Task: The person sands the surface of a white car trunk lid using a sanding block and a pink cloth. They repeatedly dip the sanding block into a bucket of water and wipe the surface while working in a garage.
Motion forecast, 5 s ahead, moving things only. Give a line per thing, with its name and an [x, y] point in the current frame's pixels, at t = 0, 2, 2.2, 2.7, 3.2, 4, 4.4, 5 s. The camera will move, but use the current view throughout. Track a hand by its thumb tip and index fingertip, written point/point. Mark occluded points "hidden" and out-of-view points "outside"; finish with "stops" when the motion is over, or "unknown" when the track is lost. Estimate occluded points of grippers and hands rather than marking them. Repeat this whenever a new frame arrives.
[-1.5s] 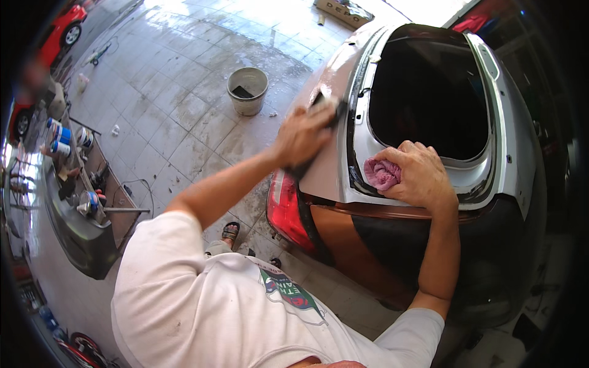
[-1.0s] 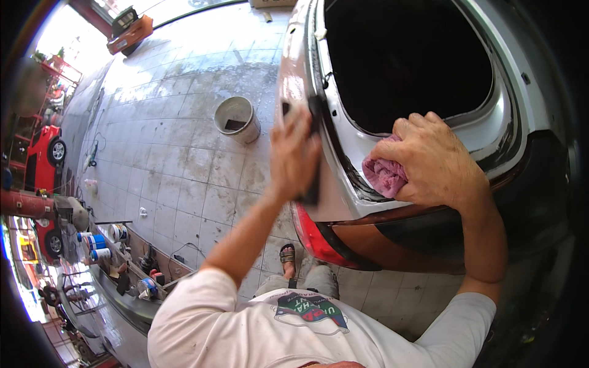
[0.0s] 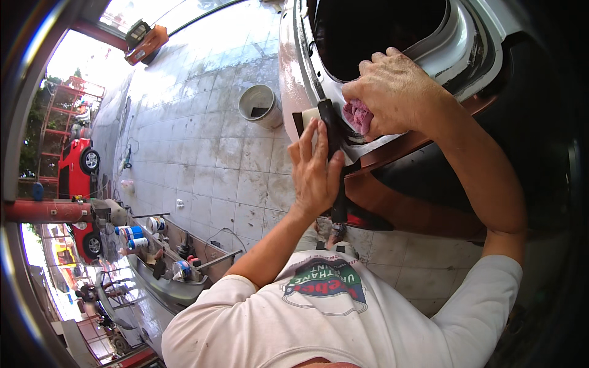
sanding block wrapped in black sandpaper: [329, 158] [307, 118] [300, 42] [303, 56] [301, 73] [305, 61] [290, 42] [293, 45]
pink cloth: [358, 115] [401, 34] [456, 56] [490, 30] [489, 33] [488, 29] [485, 20] [487, 22]
left hand: [337, 146]/[317, 115] [326, 116]/[315, 78] [308, 28]/[296, 13] [316, 48]/[303, 23] [315, 63]/[310, 37] [310, 46]/[300, 28] [299, 30]/[288, 15] [297, 36]/[287, 22]
right hand: [374, 136]/[360, 101] [386, 48]/[382, 29] [441, 74]/[446, 43] [481, 38]/[480, 15] [481, 37]/[479, 13] [480, 31]/[476, 9] [483, 27]/[478, 6] [483, 27]/[480, 8]

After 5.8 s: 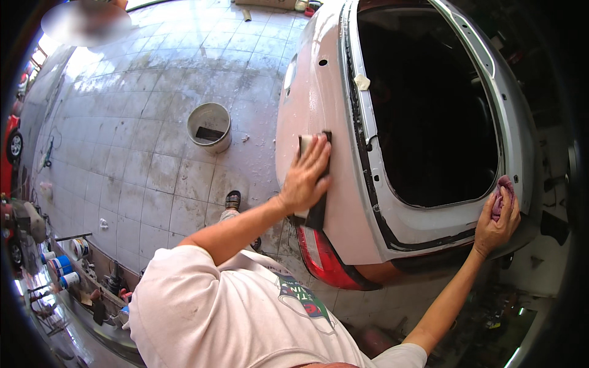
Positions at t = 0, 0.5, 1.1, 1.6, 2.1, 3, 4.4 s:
sanding block wrapped in black sandpaper: [314, 179] [315, 176] [308, 91] [309, 82] [312, 145] [312, 162] [308, 46]
pink cloth: [502, 196] [500, 195] [396, 124] [501, 207] [501, 210] [496, 200] [503, 215]
left hand: [326, 165]/[323, 132] [331, 167]/[329, 133] [322, 81]/[314, 59] [325, 72]/[319, 51] [323, 134]/[319, 104] [326, 149]/[321, 118] [321, 33]/[313, 20]
right hand: [496, 193]/[504, 185] [492, 189]/[500, 194] [393, 131]/[399, 122] [497, 204]/[511, 198] [499, 200]/[510, 195] [496, 197]/[508, 191] [502, 209]/[517, 204]

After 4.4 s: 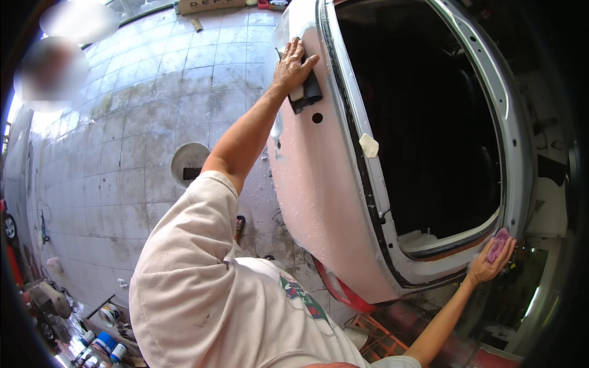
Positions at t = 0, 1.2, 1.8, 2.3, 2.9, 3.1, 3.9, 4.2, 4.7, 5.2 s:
sanding block wrapped in black sandpaper: [299, 79] [319, 121] [311, 139] [307, 134] [304, 120] [297, 59] [306, 128] [297, 66] [297, 57] [310, 51]
pink cloth: [498, 245] [402, 234] [394, 233] [394, 233] [393, 235] [394, 227] [393, 234] [393, 226] stops
left hand: [312, 62]/[299, 43] [334, 111]/[331, 81] [328, 134]/[335, 101] [323, 123]/[324, 91] [320, 119]/[328, 89] [308, 46]/[303, 30] [322, 120]/[319, 90] [311, 55]/[304, 40] [315, 45]/[309, 31] [325, 38]/[320, 23]
right hand: [497, 239]/[511, 236] [382, 234]/[403, 225] [378, 236]/[399, 229] [376, 235]/[396, 226] [376, 236]/[397, 228] [377, 229]/[396, 219] [377, 236]/[397, 225] [377, 231]/[397, 220] stops

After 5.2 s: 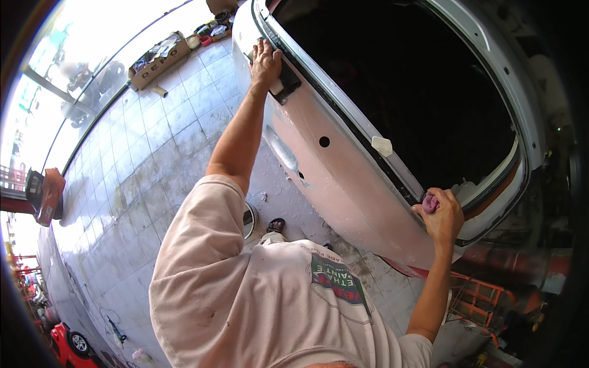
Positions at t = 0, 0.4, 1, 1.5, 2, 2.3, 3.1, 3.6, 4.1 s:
sanding block wrapped in black sandpaper: [275, 74] [283, 81] [266, 68] [257, 69] [269, 78] [323, 138] [268, 78] [262, 78] [259, 71]
pink cloth: [430, 203] [430, 205] [425, 202] [425, 201] [432, 203] [436, 206] [438, 199] [442, 199] [445, 201]
left hand: [282, 54]/[268, 41] [290, 60]/[275, 47] [276, 49]/[263, 38] [264, 55]/[261, 42] [277, 61]/[266, 46] [330, 121]/[320, 93] [267, 62]/[254, 52] [267, 62]/[253, 50] [261, 58]/[251, 45]

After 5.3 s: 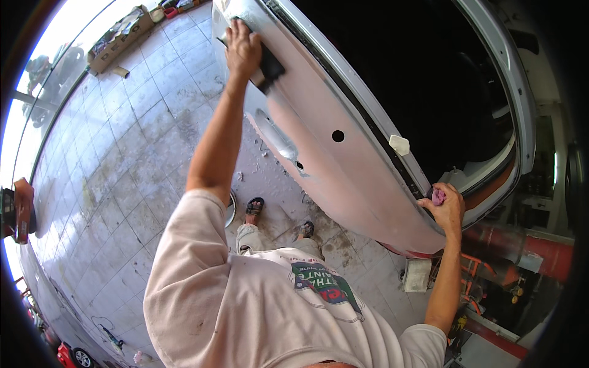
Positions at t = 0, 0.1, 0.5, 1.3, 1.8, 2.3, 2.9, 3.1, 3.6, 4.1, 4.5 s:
sanding block wrapped in black sandpaper: [255, 58] [296, 104] [281, 101] [286, 216] [235, 217] [196, 227] [227, 202] [232, 206] [205, 212] [246, 213] [158, 259]
pink cloth: [438, 195] [437, 199] [441, 212] [450, 221] [248, 194] [201, 216] [206, 210] [207, 208] [211, 203] [284, 195] [425, 222]
left hand: [257, 40]/[244, 22] [304, 88]/[291, 60] [289, 84]/[274, 60] [269, 210]/[293, 178] [222, 207]/[241, 195] [193, 219]/[191, 207] [225, 196]/[212, 190] [229, 196]/[221, 192] [206, 208]/[200, 198] [250, 219]/[259, 179] [159, 250]/[157, 242]
right hand: [419, 202]/[435, 186] [419, 206]/[435, 190] [430, 211]/[444, 200] [436, 212]/[448, 201] [284, 191]/[296, 140] [266, 53]/[269, 15] [344, 109]/[341, 60] [354, 109]/[356, 59] [285, 161]/[293, 125] [289, 189]/[284, 184] [411, 224]/[433, 217]

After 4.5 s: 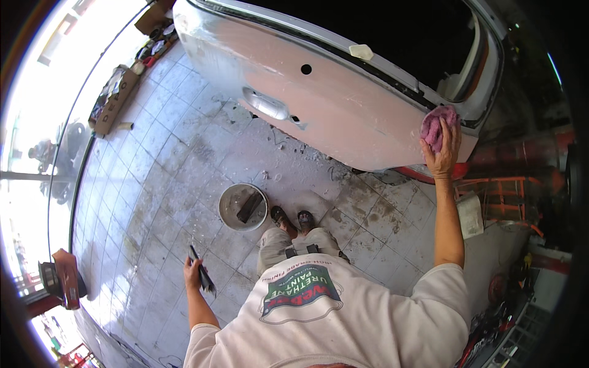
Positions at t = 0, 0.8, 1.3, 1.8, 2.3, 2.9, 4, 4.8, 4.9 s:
sanding block wrapped in black sandpaper: [202, 270] [168, 279] [185, 319] [145, 242] [135, 93] [186, 75] [187, 99] [230, 53] [235, 59]
pink cloth: [437, 126] [291, 34] [290, 36] [210, 24] [206, 92] [168, 99] [192, 71] [199, 13] [204, 12]
left hand: [200, 261]/[196, 255] [169, 273]/[158, 263] [188, 313]/[188, 313] [149, 241]/[150, 239] [139, 98]/[149, 74] [184, 83]/[203, 76] [188, 72]/[204, 75] [203, 11]/[200, 12] [206, 12]/[205, 11]
right hand: [426, 135]/[442, 117] [282, 46]/[281, 22] [275, 47]/[284, 23] [205, 37]/[203, 21] [200, 83]/[209, 85] [175, 86]/[196, 88] [180, 89]/[201, 100] [240, 37]/[250, 59] [251, 46]/[261, 60]

